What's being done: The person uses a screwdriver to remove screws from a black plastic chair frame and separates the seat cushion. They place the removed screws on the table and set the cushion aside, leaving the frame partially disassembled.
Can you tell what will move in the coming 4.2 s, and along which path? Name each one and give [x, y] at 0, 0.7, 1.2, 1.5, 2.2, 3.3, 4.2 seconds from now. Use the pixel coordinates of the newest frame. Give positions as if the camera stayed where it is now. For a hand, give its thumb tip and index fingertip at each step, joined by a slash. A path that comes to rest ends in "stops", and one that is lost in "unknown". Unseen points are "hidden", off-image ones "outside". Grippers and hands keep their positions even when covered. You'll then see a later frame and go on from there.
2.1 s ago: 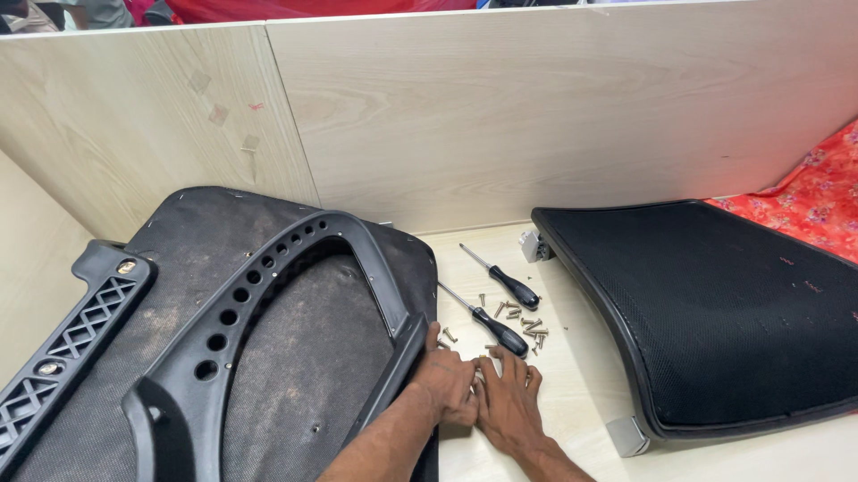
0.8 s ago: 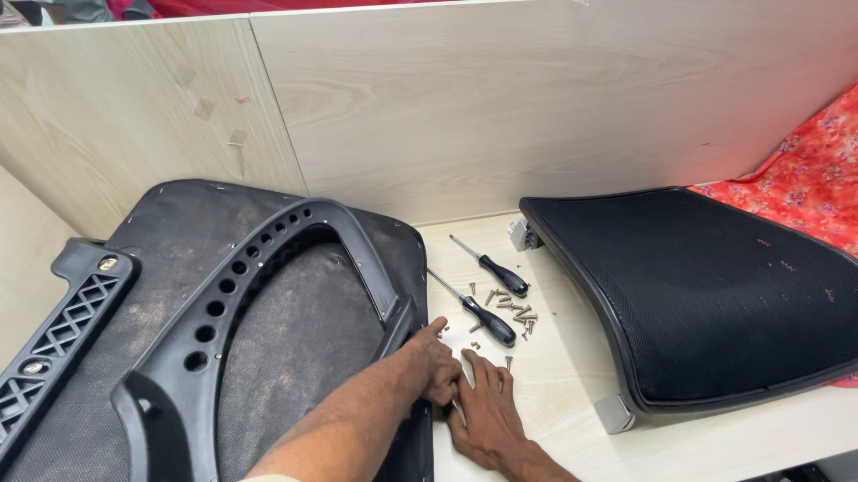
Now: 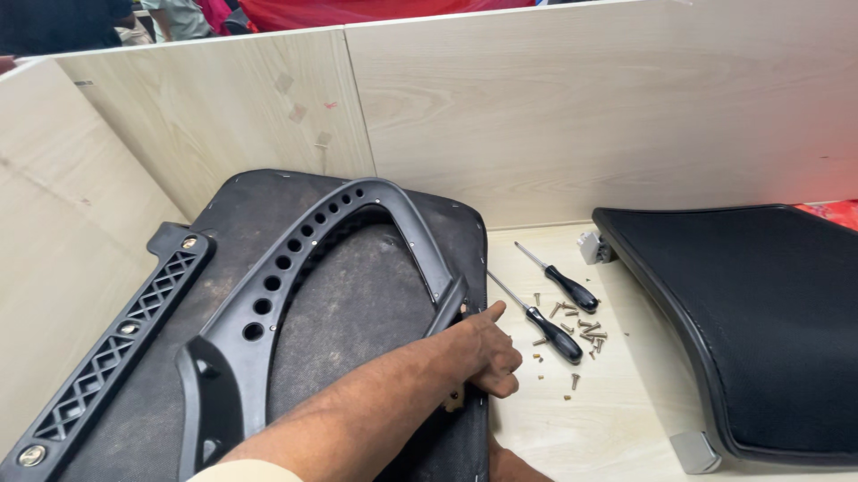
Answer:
black mesh chair backrest: [757, 328] [757, 328] [757, 328] [757, 328] [735, 316] [735, 329] [710, 362]
black chair seat cushion: [315, 328] [315, 328] [315, 328] [315, 328] [315, 328] [316, 318] [304, 314]
black plastic armrest with round holes: [282, 268] [282, 268] [282, 268] [282, 268] [282, 268] [266, 274] [251, 274]
left hand: [498, 380]/[478, 383] [493, 380]/[487, 377] [494, 383]/[491, 377] [509, 372]/[493, 369] [514, 368]/[492, 367] [517, 360]/[507, 356] [539, 351]/[527, 337]
right hand: [423, 461]/[421, 414] [470, 387]/[475, 321] [493, 387]/[497, 356] [543, 325]/[545, 320] [684, 292]/[665, 286] [666, 323]/[656, 305] [590, 361]/[575, 340]

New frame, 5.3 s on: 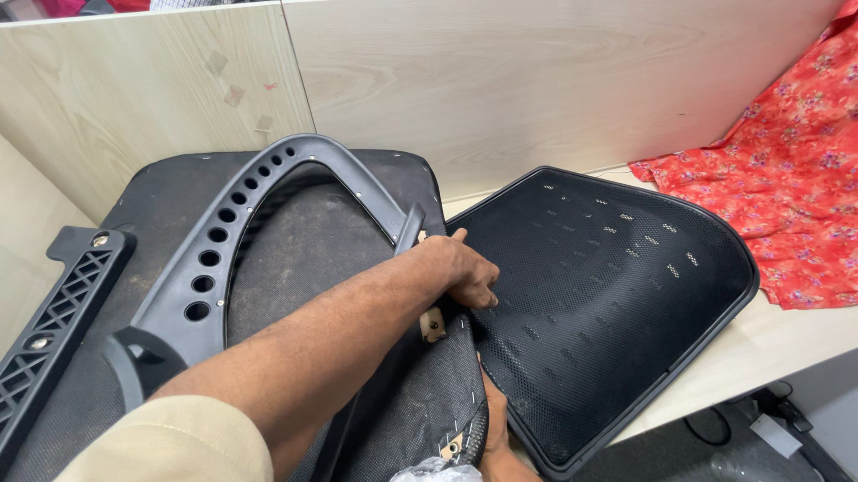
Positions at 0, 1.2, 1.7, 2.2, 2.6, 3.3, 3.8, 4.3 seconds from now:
black mesh chair backrest: [603, 295] [599, 298] [611, 265] [676, 254] [655, 256] stops
black chair seat cushion: [268, 295] [260, 290] [258, 286] [259, 274] [265, 263] stops
left hand: [494, 304]/[471, 305] [483, 293]/[461, 298] [464, 287]/[483, 279] [456, 287]/[458, 294] [451, 290]/[455, 294] [453, 291]/[463, 293] [455, 297]/[455, 300] [452, 299]/[459, 299]
right hand: [480, 365]/[444, 362] [499, 341]/[463, 327] [562, 290]/[548, 280] [586, 237]/[583, 225] [551, 256]/[548, 257] [489, 301]/[481, 288] [501, 277]/[500, 270] [490, 279]/[496, 271]

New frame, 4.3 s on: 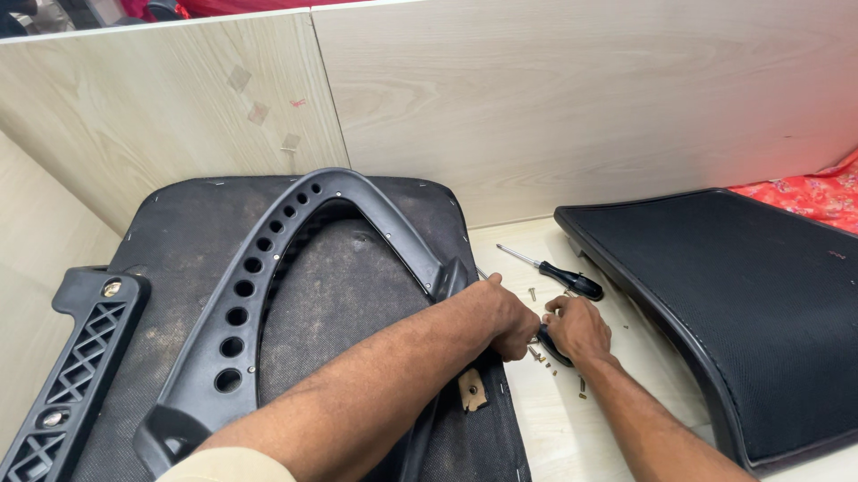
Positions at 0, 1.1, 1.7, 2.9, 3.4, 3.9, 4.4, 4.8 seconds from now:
bunch of long metal screws: hidden [599, 325] [590, 330] [579, 311] [604, 334] [597, 312] [546, 344] [541, 344]
left hand: [507, 354]/[513, 350] [509, 363]/[514, 356] [506, 367]/[512, 359] [506, 361]/[507, 356] [505, 358]/[509, 352] [502, 358]/[510, 353] [536, 366]/[525, 322] [544, 364]/[529, 350]
right hand: [545, 320]/[552, 309] [601, 323]/[602, 317] [585, 341]/[592, 327] [581, 319]/[585, 317] [609, 311]/[608, 300] [597, 323]/[597, 315] [565, 313]/[525, 330] [564, 292]/[512, 338]

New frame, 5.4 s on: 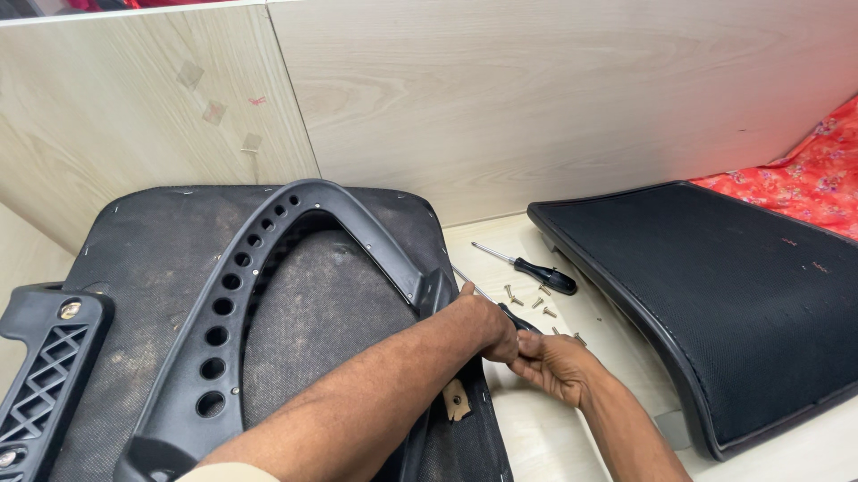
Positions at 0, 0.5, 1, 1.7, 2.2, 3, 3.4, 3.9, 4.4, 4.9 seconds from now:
black chair seat cushion: [279, 345] [279, 345] [279, 345] [279, 345] [279, 345] [274, 391] [272, 384] [263, 374] [302, 391] [247, 364]
left hand: [512, 355]/[504, 342] [515, 359]/[507, 350] [513, 359]/[504, 345] [493, 359]/[493, 348] [503, 351]/[492, 343] [43, 294]/outside [96, 317]/[39, 375] [79, 324]/[19, 378] [354, 261]/[309, 236] [498, 325]/[481, 315]
right hand: [520, 336]/[510, 339] [517, 345]/[499, 347] [504, 335]/[493, 338] [476, 403]/[481, 399] [519, 346]/[479, 355] [438, 361]/[442, 347] [432, 359]/[453, 352] [449, 360]/[436, 329] [482, 337]/[442, 325] [473, 342]/[443, 339]

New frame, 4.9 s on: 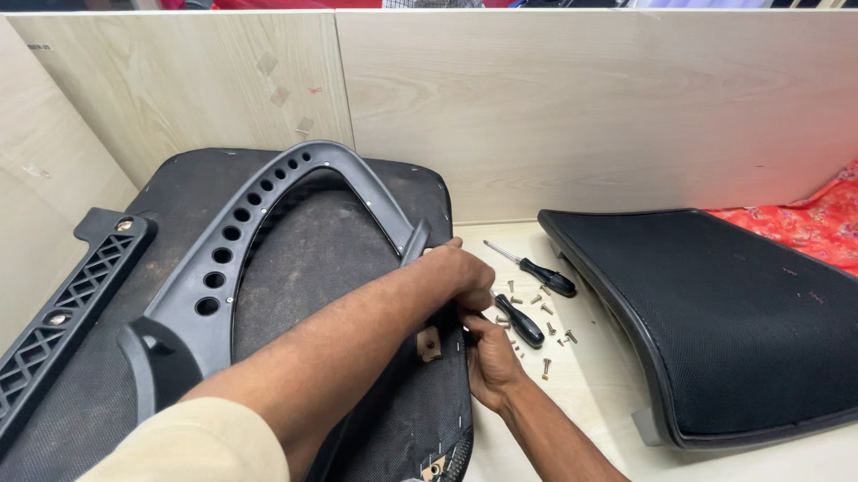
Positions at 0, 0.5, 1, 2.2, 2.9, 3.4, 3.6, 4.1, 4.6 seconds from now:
black mesh chair backrest: [704, 315] [704, 315] [704, 315] [759, 311] [748, 299] [727, 293] [705, 279] [632, 293] [572, 300]
black chair seat cushion: [268, 301] [269, 297] [267, 289] [277, 279] [285, 272] [297, 249] [291, 244] [295, 249] [289, 241]
left hand: [488, 305]/[476, 298] [489, 297]/[467, 288] [481, 286]/[463, 288] [485, 286]/[469, 286] [486, 280]/[477, 281] [491, 277]/[482, 276] [494, 274]/[488, 267] [496, 271]/[486, 265] [496, 264]/[489, 249]
right hand: [460, 311]/[435, 307] [491, 295]/[466, 295] [691, 323]/[623, 327] [729, 313]/[722, 288] [768, 364]/[773, 318] [791, 434]/[802, 367] [805, 465]/[804, 380] [787, 481]/[766, 395] [729, 433]/[702, 363]

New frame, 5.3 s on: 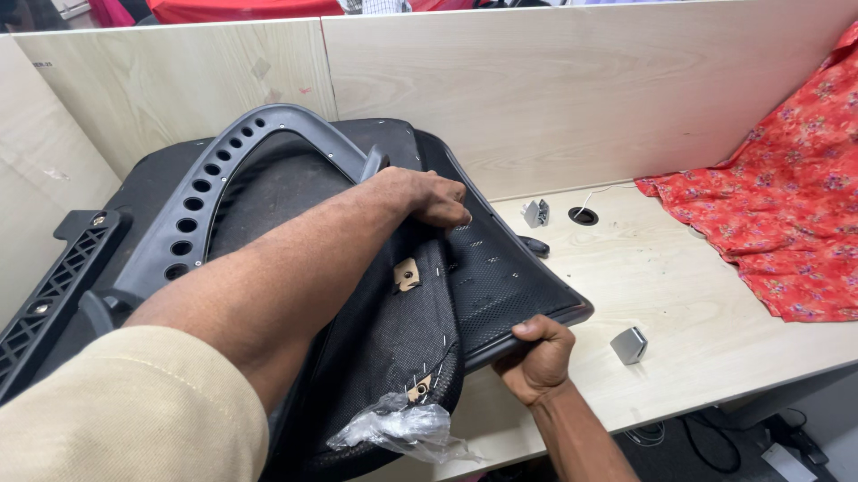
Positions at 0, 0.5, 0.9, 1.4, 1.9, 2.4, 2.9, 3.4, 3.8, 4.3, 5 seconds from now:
black mesh chair backrest: [489, 268] [477, 331] [468, 350] [472, 356] [466, 360] [472, 365] [476, 379] stops
black chair seat cushion: [248, 234] [231, 247] [238, 267] [238, 279] [246, 281] [247, 282] [233, 293] [234, 312] stops
black plastic armrest with round holes: [196, 208] [188, 213] [193, 222] [199, 225] [204, 230] [207, 230] [198, 235] stops
left hand: [454, 223]/[438, 234] [450, 227]/[445, 233] [449, 243]/[440, 253] [455, 254]/[446, 259] [453, 276]/[445, 269] [459, 281]/[455, 274] [469, 251]/[469, 246] [432, 210]/[430, 209] [414, 211]/[409, 210] [420, 206]/[411, 205] [531, 239]/[514, 222]
right hand: [523, 329]/[492, 302] [449, 362]/[441, 366] [437, 383]/[436, 391] [443, 385]/[403, 382] [487, 355]/[419, 404] [500, 338]/[479, 398] [481, 322]/[504, 354] [452, 247]/[450, 259] [424, 233]/[417, 234] [432, 239]/[421, 240] [533, 245]/[527, 242]

